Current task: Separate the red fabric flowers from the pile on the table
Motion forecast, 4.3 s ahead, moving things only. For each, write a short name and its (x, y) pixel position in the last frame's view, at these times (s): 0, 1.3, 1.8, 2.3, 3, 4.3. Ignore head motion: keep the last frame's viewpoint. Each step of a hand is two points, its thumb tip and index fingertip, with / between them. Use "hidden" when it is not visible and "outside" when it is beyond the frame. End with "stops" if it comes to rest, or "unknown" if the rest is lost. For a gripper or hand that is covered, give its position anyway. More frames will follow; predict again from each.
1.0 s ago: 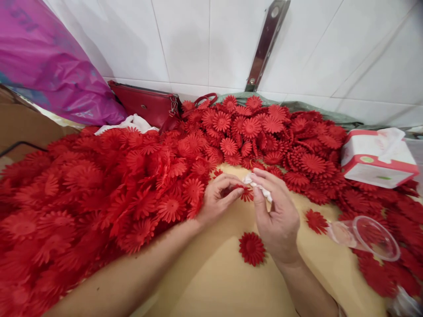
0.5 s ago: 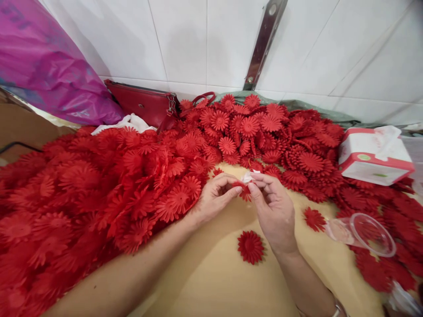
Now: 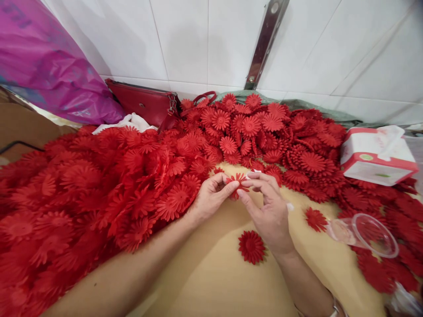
small red fabric flower: (236, 184) (229, 189) stops
stack of red fabric flowers: (252, 247) (252, 247) (250, 248) (247, 199) (243, 194) (275, 185)
left hand: (243, 182)/(232, 190) (185, 162)/(199, 152) (237, 191)/(244, 175) (249, 194)/(247, 194) (249, 190)/(236, 197) (230, 173)/(235, 179)
right hand: (242, 190)/(243, 185) (252, 185)/(250, 179) (251, 240)/(250, 232) (251, 193)/(256, 189) (246, 200)/(252, 184) (277, 186)/(286, 184)

